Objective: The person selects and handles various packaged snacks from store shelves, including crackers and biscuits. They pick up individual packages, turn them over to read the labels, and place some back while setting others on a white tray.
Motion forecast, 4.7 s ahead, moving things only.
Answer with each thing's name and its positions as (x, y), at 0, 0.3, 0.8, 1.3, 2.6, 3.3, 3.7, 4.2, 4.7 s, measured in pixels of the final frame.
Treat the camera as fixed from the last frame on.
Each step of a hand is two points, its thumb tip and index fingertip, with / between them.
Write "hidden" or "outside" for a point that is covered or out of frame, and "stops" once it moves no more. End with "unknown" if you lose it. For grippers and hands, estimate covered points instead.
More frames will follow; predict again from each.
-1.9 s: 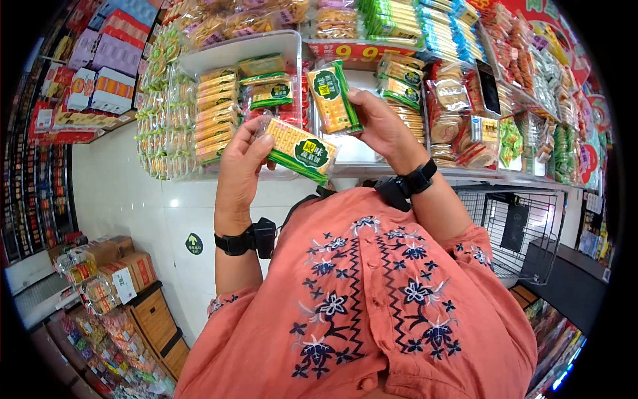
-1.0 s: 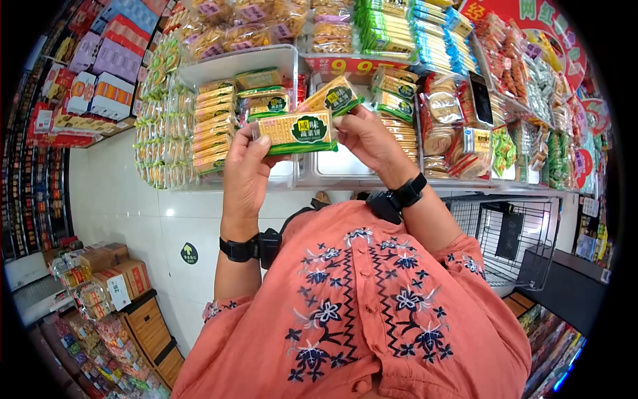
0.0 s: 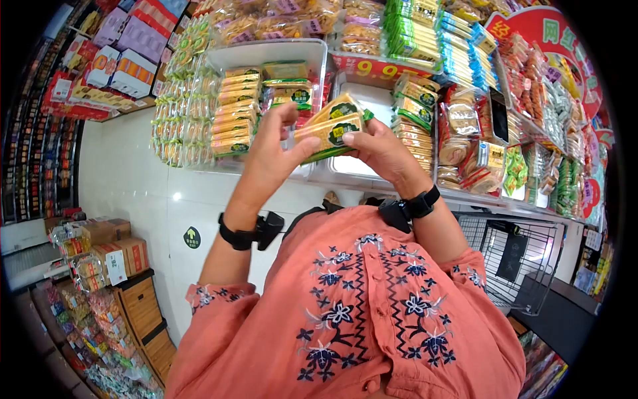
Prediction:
green and yellow cracker packet: (330, 137) (305, 132) (286, 126) (290, 126) hidden hidden hidden hidden hidden
green and yellow cracker packet: (335, 112) (307, 109) (290, 111) (293, 116) hidden hidden hidden hidden hidden
small bunch of green cracker packets: (416, 101) (416, 101) (416, 101) (416, 101) (416, 101) (424, 102) (424, 105) (418, 101) (403, 104)
left hand: (313, 142)/(298, 112) (298, 139)/(292, 115) (283, 124)/(279, 106) (280, 122)/(281, 112) (440, 107)/(437, 80) (429, 91)/(434, 84) (425, 105)/(431, 92) (413, 106)/(424, 86) (406, 118)/(395, 99)
right hand: (346, 133)/(337, 118) (344, 134)/(331, 125) (394, 131)/(380, 128) (399, 134)/(386, 132) (426, 125)/(423, 120) (427, 128)/(419, 122) (424, 127)/(418, 118) (422, 132)/(413, 120) (425, 132)/(414, 124)

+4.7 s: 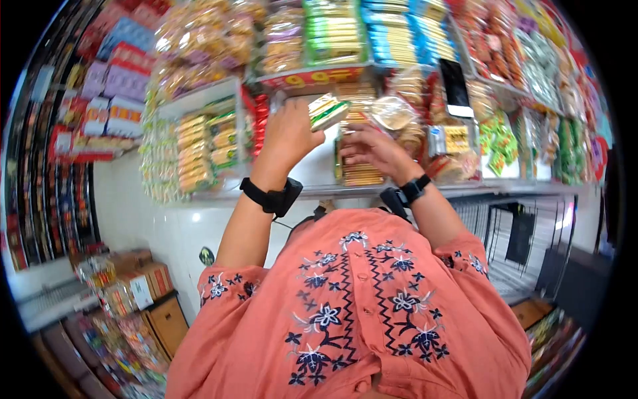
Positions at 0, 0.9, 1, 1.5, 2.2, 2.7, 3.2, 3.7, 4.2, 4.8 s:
small bunch of green cracker packets: (325, 112) (218, 125) (225, 125) (221, 125) (221, 134) stops
clear red-edged pack of round biscuits: (393, 111) (393, 111) (393, 111) (393, 111) (393, 111) (415, 96) (406, 92) (414, 95) stops
left hand: (318, 130)/(304, 114) (204, 146)/(198, 126) (211, 143)/(207, 122) (207, 133)/(204, 109) (364, 130)/(359, 120) (410, 95)/(411, 97) (402, 102)/(393, 88) (406, 97)/(397, 85) (349, 156)/(340, 136) (344, 165)/(326, 154)
right hand: (354, 135)/(347, 128) (381, 110)/(356, 113) (382, 110)/(357, 113) (387, 114)/(362, 113) (400, 117)/(380, 125) (412, 114)/(395, 126) (415, 151)/(406, 159) (422, 154)/(410, 160) (413, 161)/(402, 166) (379, 165)/(373, 167)

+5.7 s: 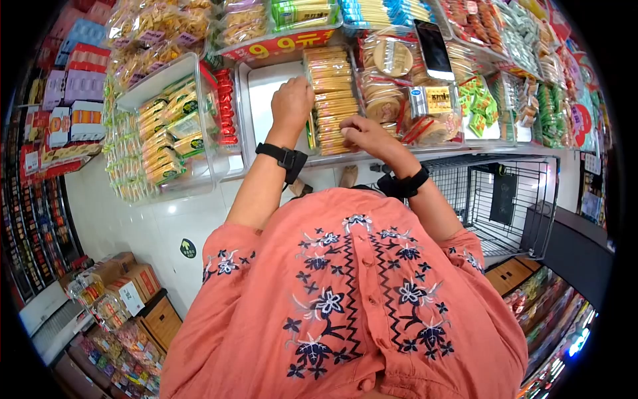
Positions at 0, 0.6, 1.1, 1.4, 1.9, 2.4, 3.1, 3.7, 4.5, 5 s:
green and yellow cracker packet: (308, 98) (304, 74) (321, 83) (329, 82) (320, 87) (303, 94) (284, 107) (279, 110) (293, 91) (294, 88)
green and yellow cracker packet: (311, 134) (311, 134) (311, 134) (308, 122) (305, 123) (293, 126) (269, 125) (263, 127) (273, 130) (286, 107)
left hand: (310, 87)/(305, 87) (274, 81)/(279, 82) (286, 106)/(289, 107) (318, 131)/(301, 126) (310, 133)/(298, 129) (286, 133)/(279, 130) (262, 133)/(256, 122) (257, 136)/(251, 125) (256, 127)/(266, 120) (274, 109)/(275, 101)
right hand: (344, 130)/(340, 130) (338, 102)/(331, 103) (332, 82)/(326, 79) (339, 82)/(333, 76) (332, 88)/(325, 81) (315, 93)/(308, 86) (297, 107)/(290, 100) (294, 113)/(288, 104) (302, 101)/(300, 88) (302, 103)/(296, 103)

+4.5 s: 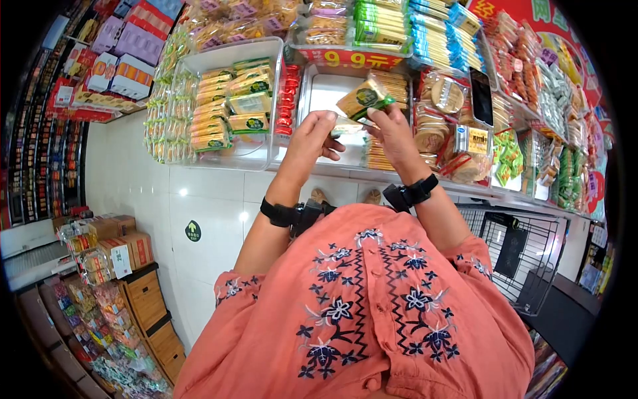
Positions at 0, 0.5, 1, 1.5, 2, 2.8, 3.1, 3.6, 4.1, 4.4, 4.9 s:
green and yellow cracker packet: (365, 100) (365, 98) (373, 89) (367, 90) (340, 108) (244, 126) (258, 128) hidden hidden hidden hidden
green and yellow cracker packet: (344, 126) (356, 111) (358, 112) (344, 114) (348, 123) (238, 137) (255, 140) hidden hidden hidden hidden
left hand: (331, 118)/(337, 116) (347, 109)/(345, 104) (327, 109)/(317, 99) (324, 109)/(322, 96) (334, 114)/(317, 97) (234, 140)/(234, 118) (245, 143)/(252, 128) (337, 120)/(327, 83) (396, 102)/(402, 75) (396, 108)/(400, 77) (393, 106)/(399, 78)
right hand: (372, 110)/(370, 99) (370, 112)/(363, 111) (381, 105)/(371, 99) (380, 93)/(364, 94) (347, 113)/(337, 110) (348, 106)/(332, 113) (354, 110)/(339, 117) (386, 132)/(381, 132) (390, 146)/(386, 144) (396, 146)/(391, 145) (397, 145)/(391, 145)

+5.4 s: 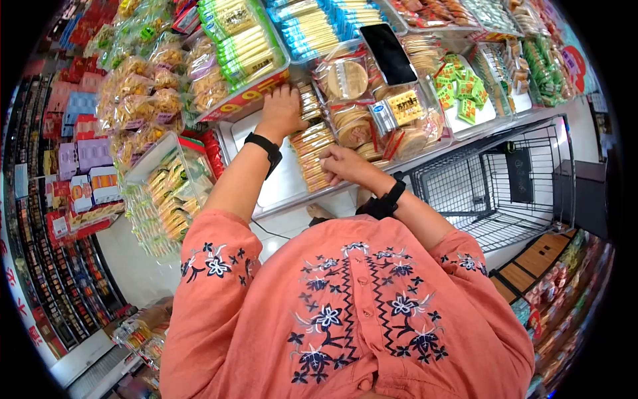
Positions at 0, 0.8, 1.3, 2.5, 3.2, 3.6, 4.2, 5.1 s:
stack of green cracker packets: (304, 103) (303, 108) (283, 116) (204, 190) (186, 203) (188, 218) (166, 182) (173, 165)
left hand: (304, 123)/(295, 92) (304, 126)/(297, 85) (289, 127)/(273, 84) (180, 208)/(191, 183) (155, 227)/(173, 195) (168, 235)/(164, 200) (166, 200)/(140, 160) (180, 186)/(159, 151)
right hand: (321, 162)/(319, 161) (322, 162)/(320, 160) (322, 160)/(320, 159) (215, 197)/(219, 180) (188, 220)/(196, 200) (189, 243)/(192, 211) (208, 214)/(211, 198) (222, 200)/(229, 189)

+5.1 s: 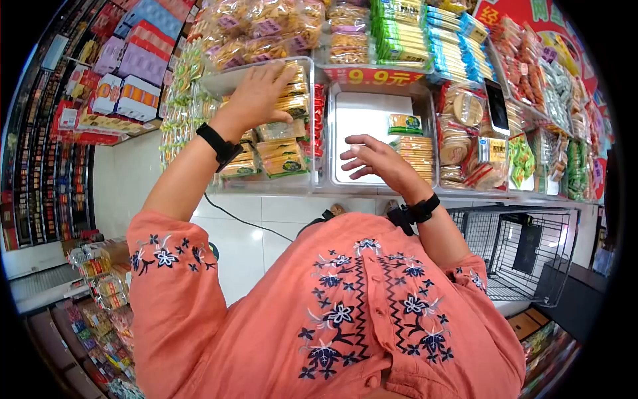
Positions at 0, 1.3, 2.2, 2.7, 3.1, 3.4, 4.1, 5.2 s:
green and yellow cracker packet: (405, 124) (405, 124) (410, 124) (420, 134) (422, 129) (421, 128) (408, 109) (278, 130)
stack of green cracker packets: (415, 152) (415, 152) (415, 152) (419, 150) (421, 146) (420, 146) (414, 127) (283, 155)
left hand: (286, 115)/(293, 66) (312, 118)/(304, 71) (420, 128)/(404, 111) (421, 163)/(416, 130) (412, 158)/(421, 126) (412, 157)/(422, 123) (408, 147)/(411, 104) (274, 177)/(283, 124)
right hand: (356, 147)/(348, 143) (393, 165)/(383, 165) (442, 188)/(432, 184) (436, 185)/(427, 182) (437, 183)/(429, 182) (436, 182)/(428, 180) (430, 181)/(424, 181) (415, 168)/(410, 168)

